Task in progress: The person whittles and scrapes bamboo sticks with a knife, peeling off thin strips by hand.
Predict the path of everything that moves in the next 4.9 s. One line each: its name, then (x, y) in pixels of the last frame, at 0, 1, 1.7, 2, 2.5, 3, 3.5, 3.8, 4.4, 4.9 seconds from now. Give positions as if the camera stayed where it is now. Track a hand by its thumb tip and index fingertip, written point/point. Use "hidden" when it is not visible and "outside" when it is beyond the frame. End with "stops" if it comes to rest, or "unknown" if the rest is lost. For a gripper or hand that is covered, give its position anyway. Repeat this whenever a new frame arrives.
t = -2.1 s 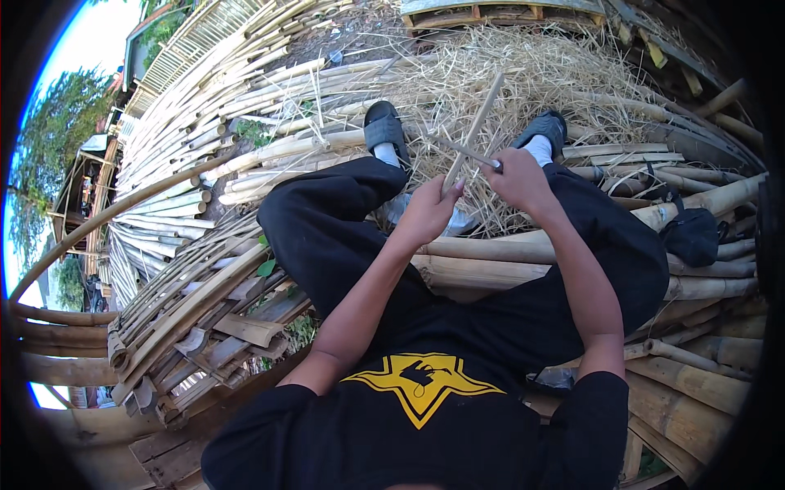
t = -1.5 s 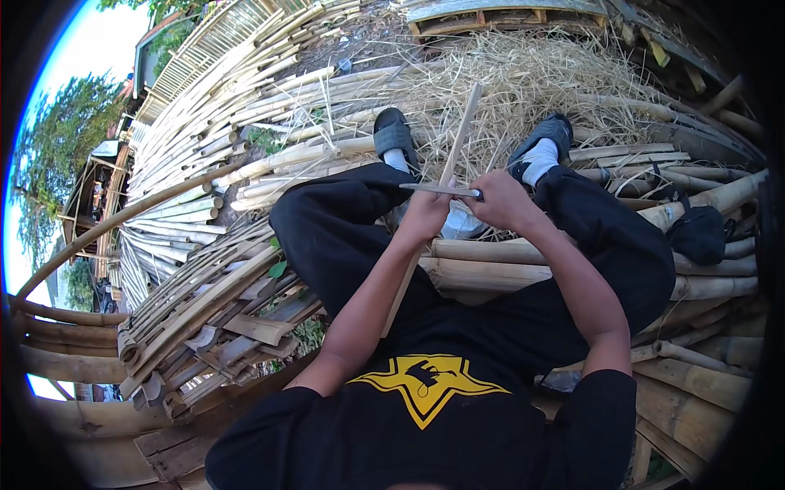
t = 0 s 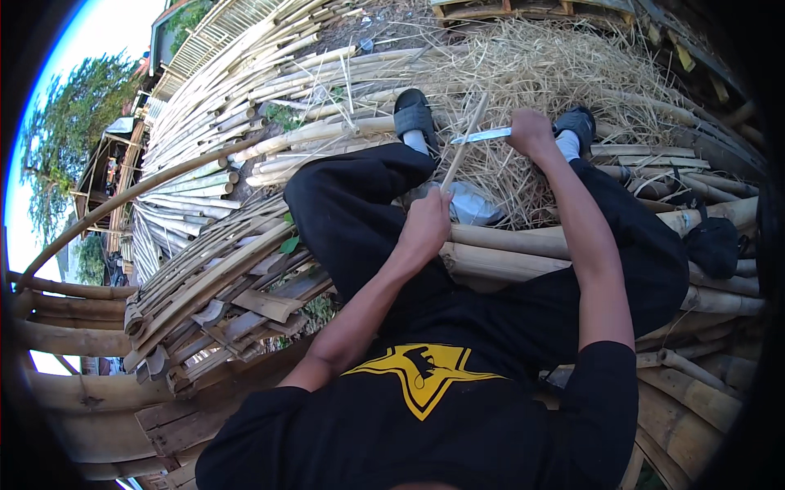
flat bamboo strip: (440, 200) (431, 211) (448, 189) (447, 185) (436, 198) (425, 186) (438, 199) (434, 207) (419, 214) (423, 203)
knife with dark handle: (494, 134) (515, 129) (463, 173) (465, 166) (499, 122) (440, 165) (476, 149) (482, 147) (533, 89) (440, 177)
left hand: (448, 194)/(437, 205) (439, 207)/(431, 219) (455, 186)/(447, 188) (449, 185)/(444, 186) (445, 195)/(433, 204) (438, 186)/(428, 194) (445, 197)/(438, 200) (444, 205)/(433, 211) (429, 208)/(421, 222) (432, 195)/(425, 212)
right hand: (505, 127)/(514, 122) (521, 153)/(531, 158) (486, 189)/(496, 183) (487, 171)/(494, 166) (502, 147)/(511, 152) (462, 174)/(480, 178) (498, 158)/(507, 165) (494, 159)/(503, 159) (540, 100)/(548, 111) (459, 185)/(473, 185)

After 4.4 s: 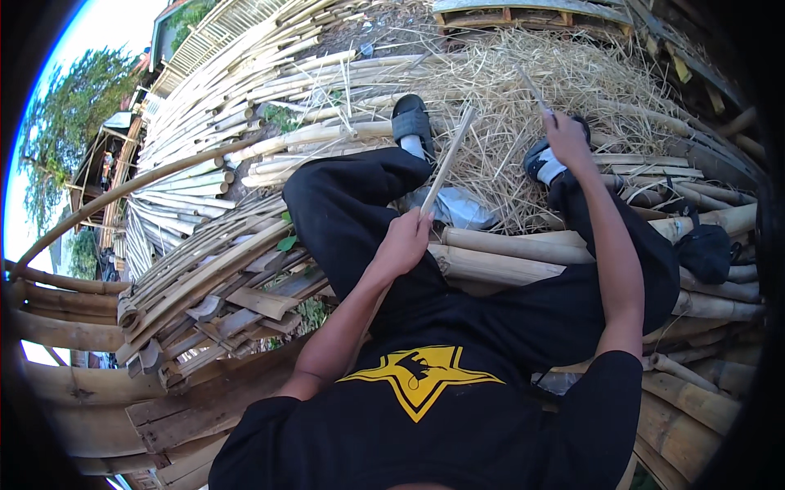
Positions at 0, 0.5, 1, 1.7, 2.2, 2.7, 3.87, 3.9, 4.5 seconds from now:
flat bamboo strip: (422, 216) (426, 205) (419, 218) (426, 209) (431, 202) (436, 222) (442, 198) (442, 200) (424, 189)
knife with dark handle: (540, 100) (445, 180) (465, 154) (511, 117) (458, 177) (532, 135) (461, 178) (465, 171) (483, 139)
left hand: (433, 210)/(424, 224) (436, 198)/(428, 215) (429, 214)/(419, 230) (439, 197)/(439, 217) (458, 192)/(445, 206) (452, 223)/(441, 229) (459, 189)/(444, 204) (459, 192)/(445, 206) (436, 179)/(427, 195)
right hand: (547, 112)/(553, 122) (463, 190)/(477, 191) (484, 160)/(493, 157) (496, 129)/(514, 153) (473, 186)/(486, 186) (529, 143)/(532, 145) (484, 187)/(493, 185) (487, 185)/(494, 183) (482, 155)/(495, 159)

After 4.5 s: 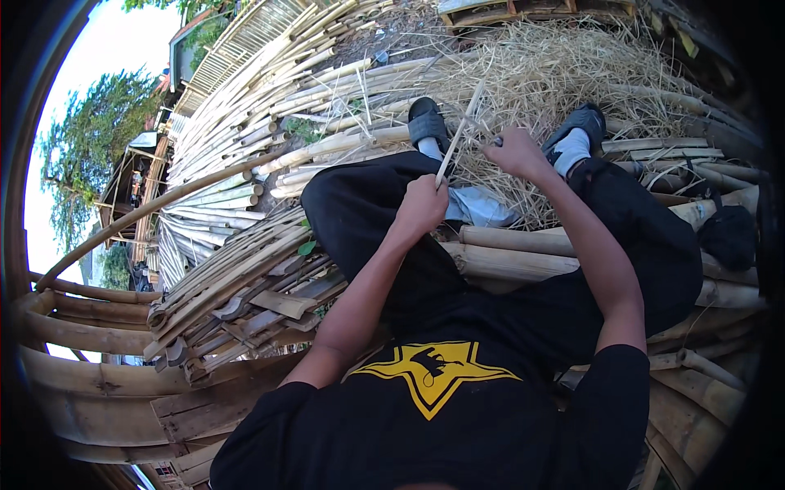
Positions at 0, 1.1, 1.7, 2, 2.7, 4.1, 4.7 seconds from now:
flat bamboo strip: (435, 190) (442, 231) (436, 189) (445, 189) (428, 234) (434, 214) (435, 195)
knife with dark handle: (489, 135) (541, 134) (465, 160) (461, 175) (576, 117) (518, 97) (462, 158)
left hand: (445, 178)/(438, 195) (453, 227)/(442, 242) (446, 182)/(431, 195) (452, 186)/(442, 194) (436, 231)/(425, 241) (453, 205)/(441, 223) (445, 180)/(440, 200)
right hand: (490, 151)/(505, 154) (543, 141)/(550, 138) (483, 171)/(492, 170) (481, 184)/(490, 179) (573, 115)/(579, 130) (520, 114)/(534, 121) (477, 175)/(487, 171)

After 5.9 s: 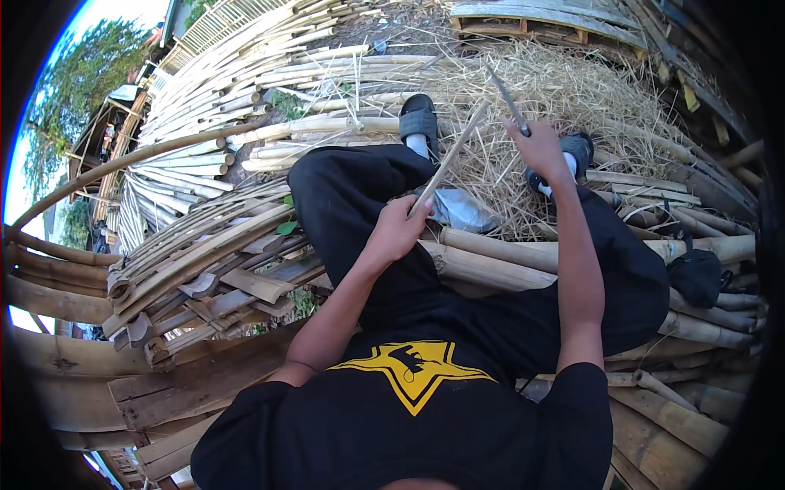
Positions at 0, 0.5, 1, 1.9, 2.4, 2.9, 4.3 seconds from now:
flat bamboo strip: (416, 208) (429, 191) (407, 208) (450, 203) (421, 221) (451, 219) (453, 236)
knife with dark handle: (513, 108) (460, 164) (584, 137) (481, 178) (570, 145) (504, 148) (561, 150)
left hand: (429, 200)/(426, 218) (439, 187)/(429, 195) (412, 209)/(402, 219) (458, 196)/(449, 213) (435, 211)/(425, 234) (466, 211)/(457, 237) (467, 242)/(462, 254)
right hand: (506, 126)/(523, 148) (470, 177)/(482, 181) (572, 140)/(582, 148) (491, 189)/(505, 191) (566, 148)/(576, 159) (493, 163)/(497, 181) (536, 145)/(538, 149)

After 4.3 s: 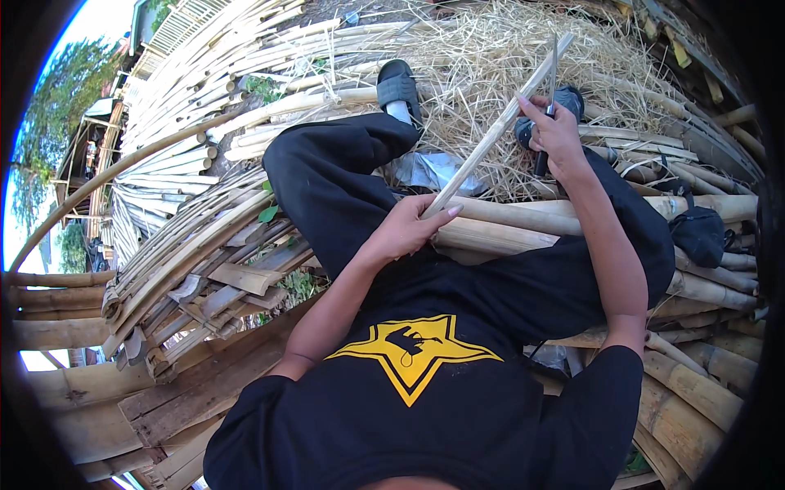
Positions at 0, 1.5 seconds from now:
flat bamboo strip: (442, 202) (458, 165)
knife with dark handle: (549, 104) (469, 148)
left hand: (457, 208)/(454, 221) (463, 164)/(456, 173)
right hand: (522, 100)/(525, 104) (488, 159)/(496, 157)

